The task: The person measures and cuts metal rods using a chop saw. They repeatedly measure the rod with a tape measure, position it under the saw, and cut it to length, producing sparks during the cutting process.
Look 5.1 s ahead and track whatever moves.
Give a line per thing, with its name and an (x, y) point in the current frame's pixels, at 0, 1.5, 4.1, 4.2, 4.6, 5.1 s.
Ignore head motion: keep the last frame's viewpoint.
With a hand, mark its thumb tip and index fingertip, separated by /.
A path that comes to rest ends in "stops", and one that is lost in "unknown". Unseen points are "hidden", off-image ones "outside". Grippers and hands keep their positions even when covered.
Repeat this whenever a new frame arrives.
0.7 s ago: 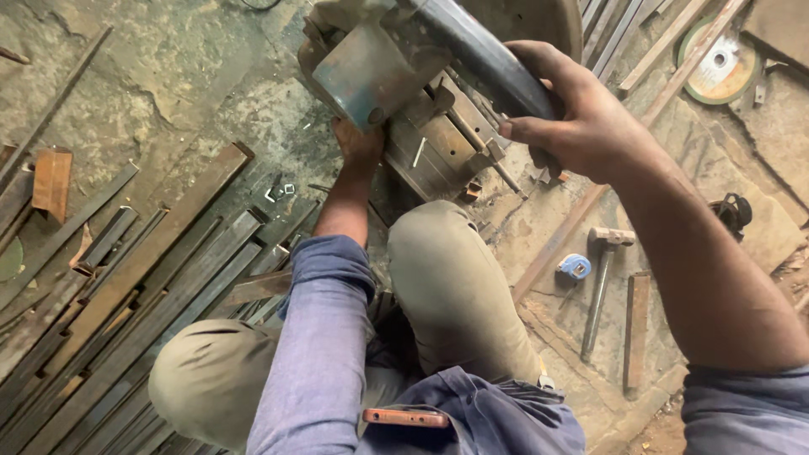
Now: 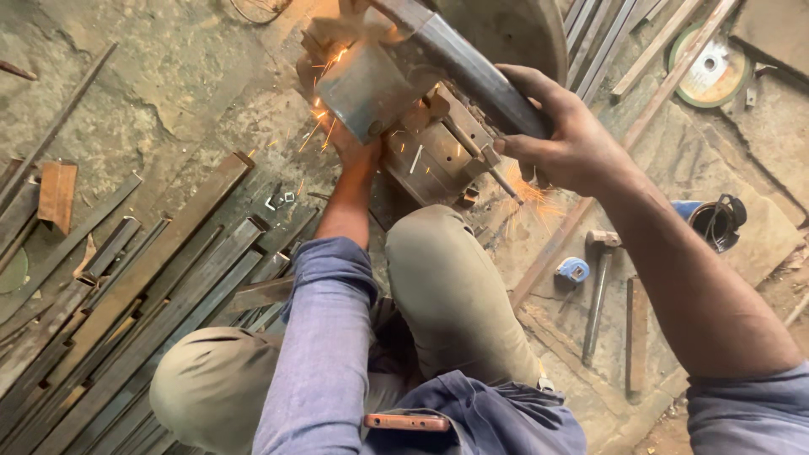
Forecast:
chop saw: (436, 78) (445, 79) (289, 211) stops
left hand: (380, 107)/(366, 88) (377, 103)/(356, 90) (143, 180)/(139, 170) (127, 183)/(119, 168) (124, 203)/(108, 185) (111, 207)/(110, 196)
right hand: (500, 148)/(494, 68) (514, 176)/(505, 95) unknown

